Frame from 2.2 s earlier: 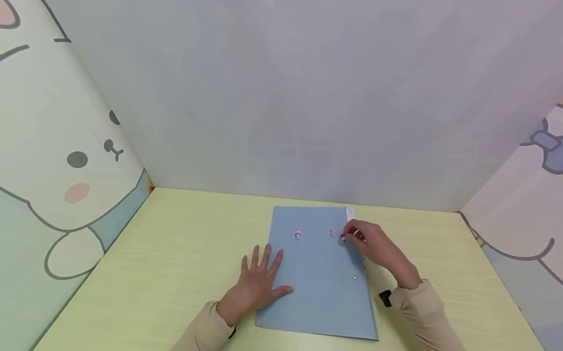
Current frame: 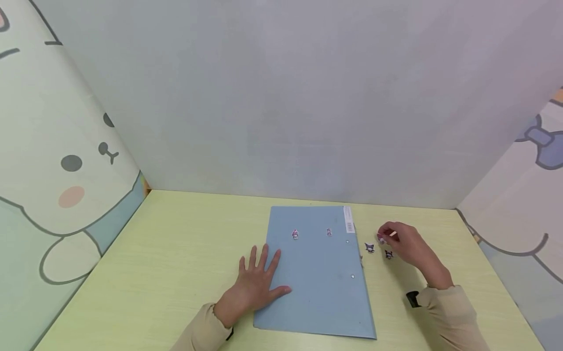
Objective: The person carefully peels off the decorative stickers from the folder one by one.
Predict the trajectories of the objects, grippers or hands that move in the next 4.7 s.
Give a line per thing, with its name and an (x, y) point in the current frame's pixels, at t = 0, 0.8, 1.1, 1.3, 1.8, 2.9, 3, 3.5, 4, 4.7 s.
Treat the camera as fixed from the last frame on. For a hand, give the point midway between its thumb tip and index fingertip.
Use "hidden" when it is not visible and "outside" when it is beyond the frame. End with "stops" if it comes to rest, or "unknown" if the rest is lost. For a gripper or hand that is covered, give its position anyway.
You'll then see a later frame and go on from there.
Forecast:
right hand: (383, 240) (385, 244) (385, 246) (386, 246) (387, 245) (373, 232) (370, 231) (361, 229) (351, 230) (341, 231)

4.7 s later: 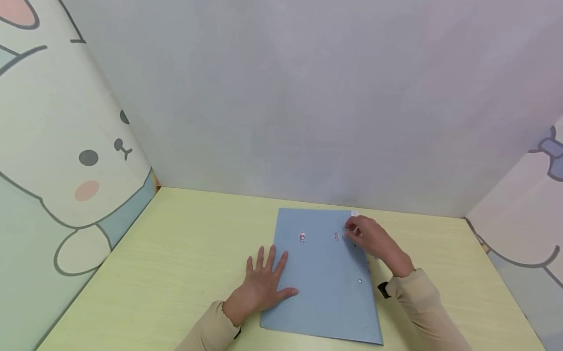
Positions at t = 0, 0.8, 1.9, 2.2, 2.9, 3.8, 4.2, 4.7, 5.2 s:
small pale purple sticker: (336, 236) (337, 237) (336, 236) (339, 236) (349, 238) (364, 240) (371, 243) (379, 244) (393, 247)
right hand: (349, 235) (340, 238) (340, 238) (343, 238) (354, 240) (367, 242) (375, 244) (384, 247) (399, 250)

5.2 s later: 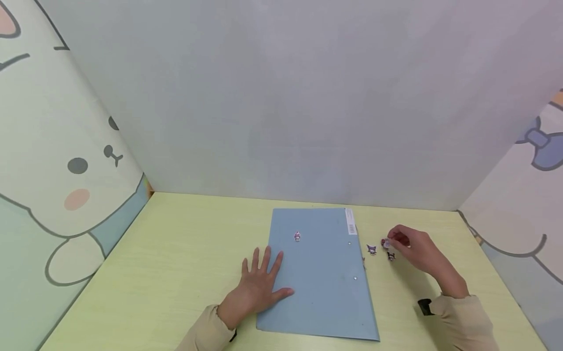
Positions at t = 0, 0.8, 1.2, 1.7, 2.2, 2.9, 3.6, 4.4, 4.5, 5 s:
small pale purple sticker: (387, 243) (399, 244) (401, 246) (403, 248) (402, 248) (402, 248) hidden hidden hidden hidden
right hand: (393, 245) (405, 245) (407, 248) (409, 250) (408, 250) (407, 249) (386, 234) (373, 230) (371, 230) (361, 230)

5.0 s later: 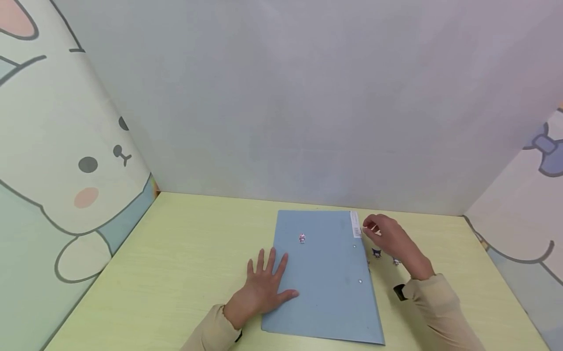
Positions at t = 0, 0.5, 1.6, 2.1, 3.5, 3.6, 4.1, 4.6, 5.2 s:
pink and white cartoon sticker: (303, 238) (303, 238) (303, 238) (303, 238) (302, 237) (302, 237) (302, 237) (305, 239) (315, 243)
right hand: (366, 233) (357, 231) (336, 233) (327, 233) (304, 242) (304, 243) (303, 241) (306, 241) (318, 244)

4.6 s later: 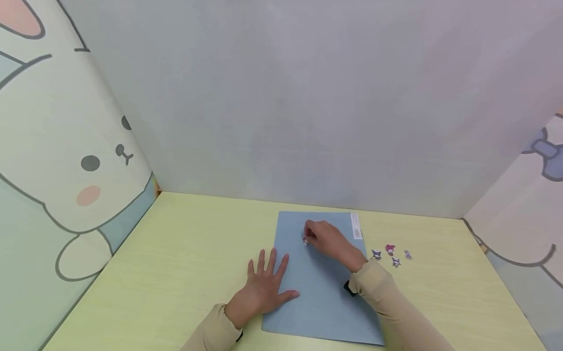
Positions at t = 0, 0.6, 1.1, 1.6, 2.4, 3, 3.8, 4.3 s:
pink and white cartoon sticker: (305, 240) (316, 244) (327, 244) (333, 245) (345, 248) (354, 253) (369, 259) (381, 259)
right hand: (307, 242) (319, 245) (331, 245) (339, 246) (348, 249) (357, 253) (372, 257) (386, 260)

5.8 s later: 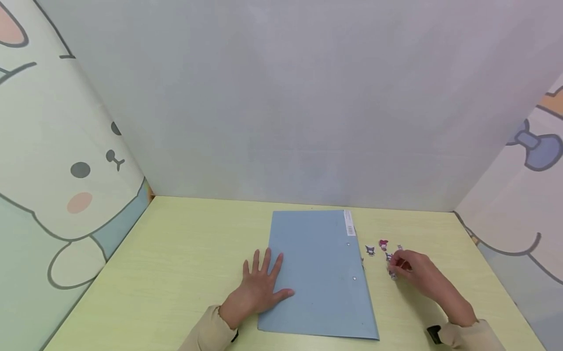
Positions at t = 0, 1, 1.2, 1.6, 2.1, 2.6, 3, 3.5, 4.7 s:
left hand: (286, 278) (286, 278) (286, 277) (287, 278) (295, 276) (311, 278) (323, 282) (329, 282) (355, 291)
right hand: (394, 274) (393, 274) (390, 274) (385, 272) (378, 271) (373, 275) (369, 276) (368, 277) (361, 268)

